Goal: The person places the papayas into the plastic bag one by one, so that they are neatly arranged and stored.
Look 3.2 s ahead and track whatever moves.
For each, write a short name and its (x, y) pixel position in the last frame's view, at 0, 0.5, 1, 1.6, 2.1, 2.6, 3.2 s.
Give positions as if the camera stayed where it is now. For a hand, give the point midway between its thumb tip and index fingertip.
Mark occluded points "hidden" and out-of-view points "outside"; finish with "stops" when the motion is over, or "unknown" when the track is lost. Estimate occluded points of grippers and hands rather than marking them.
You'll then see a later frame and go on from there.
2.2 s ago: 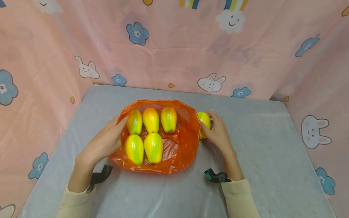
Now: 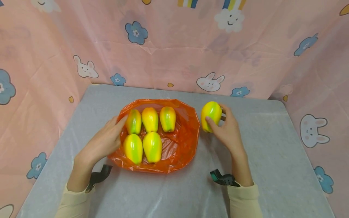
yellow-green papaya: (211, 116) (214, 113) (199, 117) (175, 127) (168, 133) (170, 139) (169, 144)
right hand: (217, 111) (221, 109) (206, 113) (181, 123) (175, 128) (175, 133) (174, 138)

